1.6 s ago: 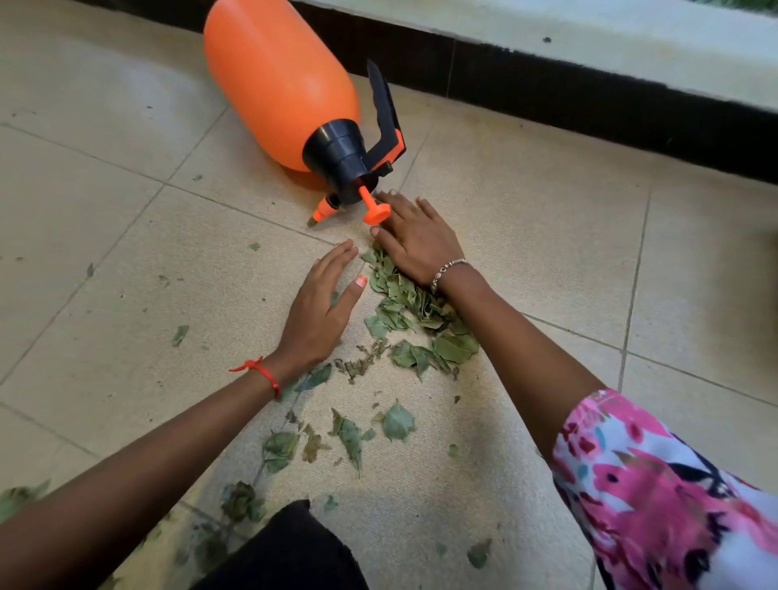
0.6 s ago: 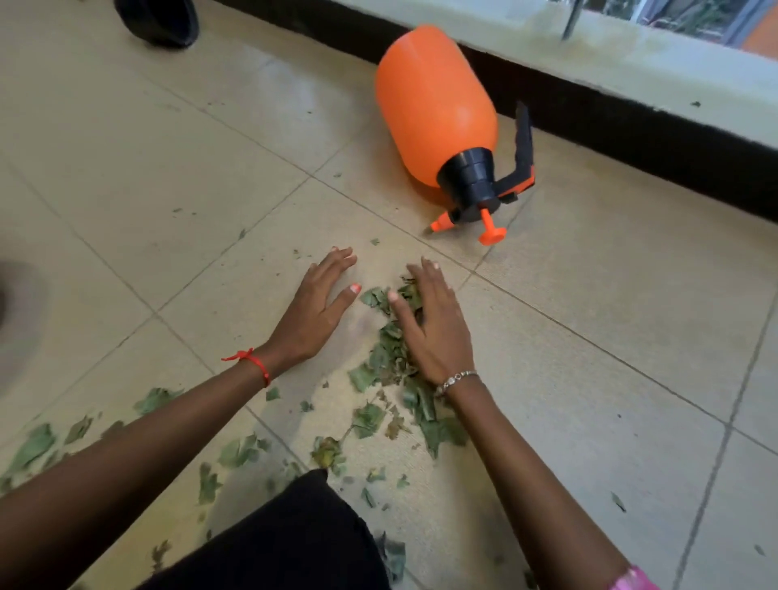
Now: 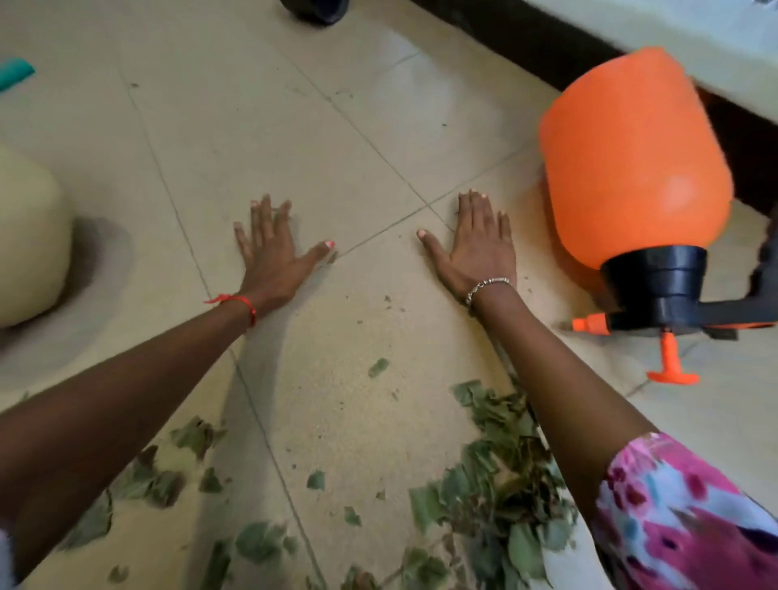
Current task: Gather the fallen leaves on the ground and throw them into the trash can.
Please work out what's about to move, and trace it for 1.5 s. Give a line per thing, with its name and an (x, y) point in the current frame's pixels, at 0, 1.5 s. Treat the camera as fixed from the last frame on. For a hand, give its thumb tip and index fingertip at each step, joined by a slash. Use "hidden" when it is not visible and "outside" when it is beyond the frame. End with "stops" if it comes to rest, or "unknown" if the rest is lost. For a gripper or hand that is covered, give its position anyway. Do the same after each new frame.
bunch of green leaves: (498, 487) (484, 463)
left hand: (330, 240)/(286, 202) (485, 426)/(487, 366)
right hand: (426, 231)/(467, 192) (494, 397)/(485, 362)

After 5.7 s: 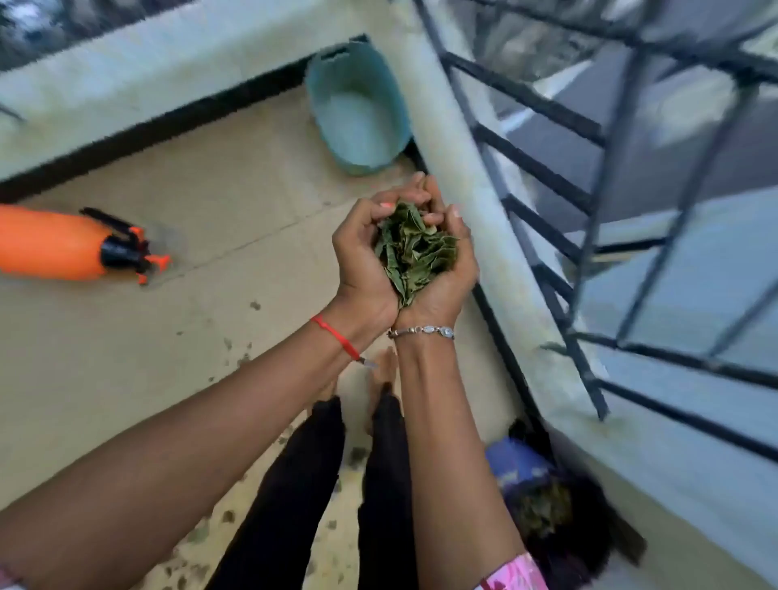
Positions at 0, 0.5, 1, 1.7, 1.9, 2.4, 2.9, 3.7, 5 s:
bunch of green leaves: hidden (588, 536) (542, 502) (542, 502) (542, 502) (542, 502) (542, 502) hidden hidden
pile of green leaves: hidden hidden hidden hidden hidden hidden (130, 555) (130, 555) (237, 423)

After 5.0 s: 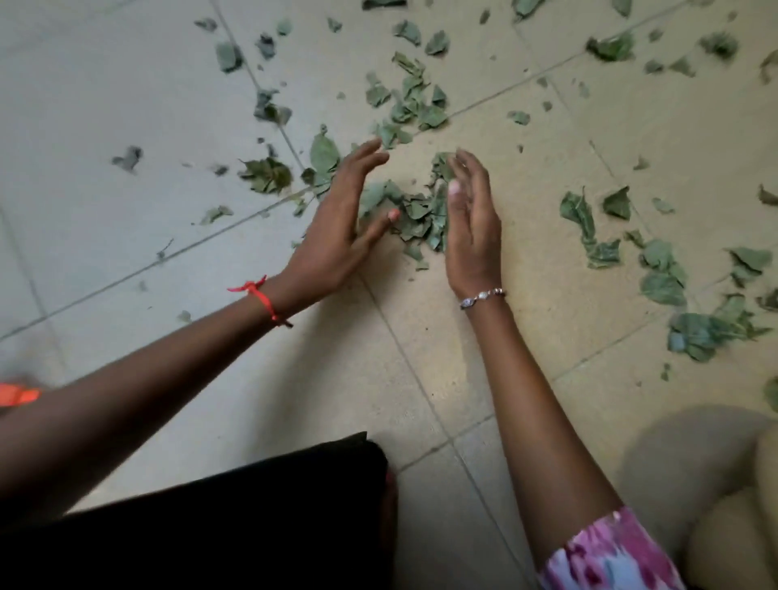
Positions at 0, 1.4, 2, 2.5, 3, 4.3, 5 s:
pile of green leaves: (416, 212) (433, 205) (410, 189) (378, 153) (381, 113) (402, 133) (422, 116)
left hand: (399, 202)/(388, 152) (165, 163)/(116, 153) (288, 207)/(239, 175) (302, 112)/(299, 84) (271, 99)/(270, 92) (350, 54)/(363, 58) (539, 200)/(534, 135)
right hand: (451, 180)/(462, 154) (326, 219)/(344, 177) (418, 193)/(460, 170) (338, 157)/(403, 97) (322, 125)/(391, 49) (383, 150)/(459, 100) (650, 285)/(716, 309)

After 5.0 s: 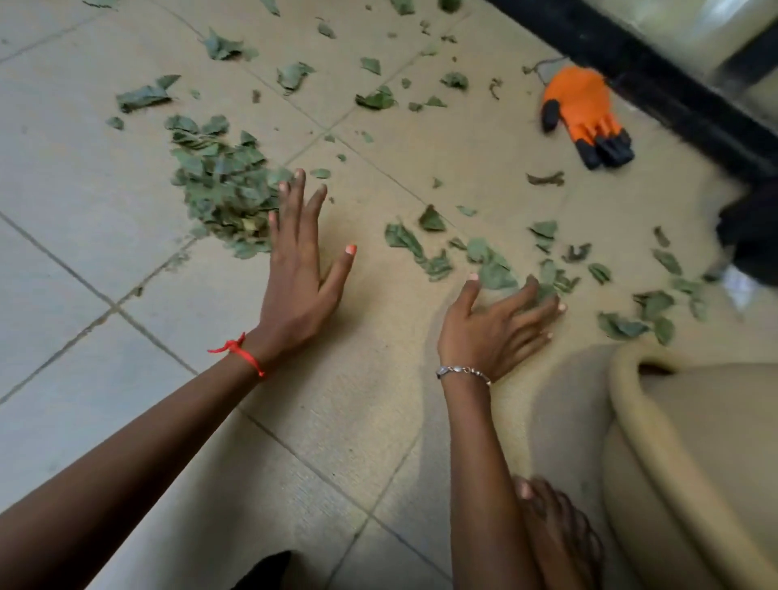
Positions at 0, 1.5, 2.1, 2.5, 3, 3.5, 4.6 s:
left hand: (351, 242)/(324, 187) (362, 253)/(347, 213) (492, 183)/(479, 150) (522, 192)/(520, 158) (524, 189)/(522, 156) stops
right hand: (478, 278)/(533, 278) (504, 221)/(498, 214) (587, 255)/(622, 271) (643, 276)/(689, 309) (647, 220)/(637, 223) (695, 261)/(696, 282) (585, 190)/(569, 188)

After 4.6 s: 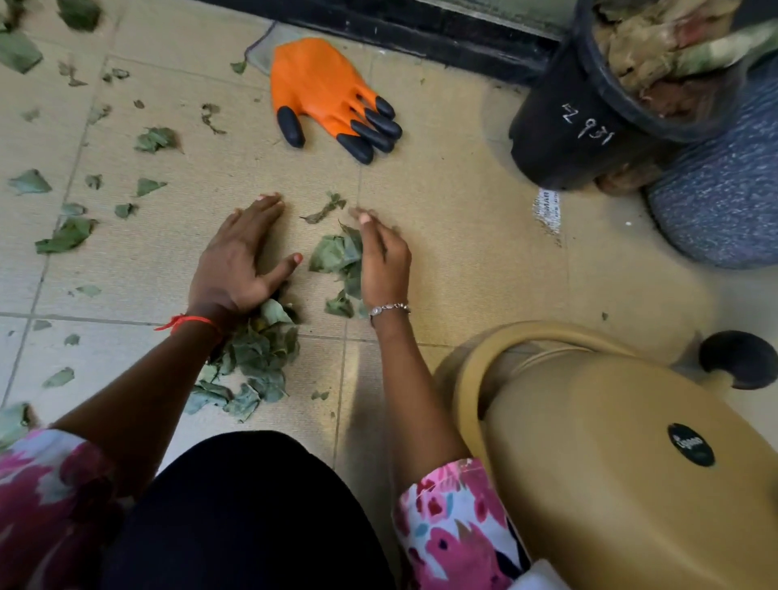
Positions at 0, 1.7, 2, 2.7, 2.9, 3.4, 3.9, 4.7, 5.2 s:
pile of green leaves: (12, 423) (12, 423) (12, 423) (12, 423) (12, 423) (12, 423) (12, 423) (50, 385) (49, 404)
left hand: (300, 254)/(283, 200) (457, 347)/(470, 269) (457, 348)/(466, 269) (280, 291)/(282, 252) (199, 347)/(175, 309) (178, 360)/(139, 326) (171, 396)/(124, 357) outside outside

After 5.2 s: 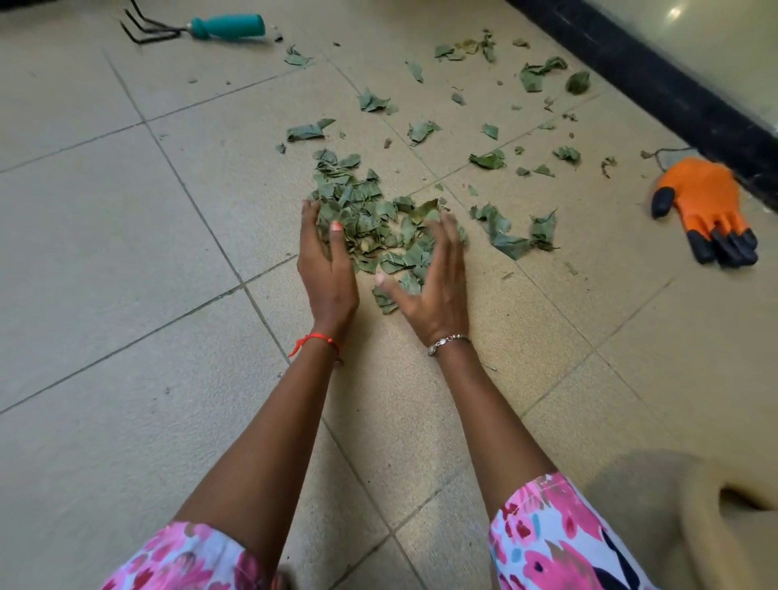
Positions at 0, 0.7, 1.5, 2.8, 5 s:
pile of green leaves: (379, 231) (395, 236) (360, 201) (350, 212) outside
left hand: (333, 221)/(315, 199) (330, 134)/(307, 119) (326, 129)/(317, 122) (348, 180)/(370, 171) outside
right hand: (377, 266)/(428, 214) (496, 200)/(520, 208) (322, 221)/(387, 173) unknown

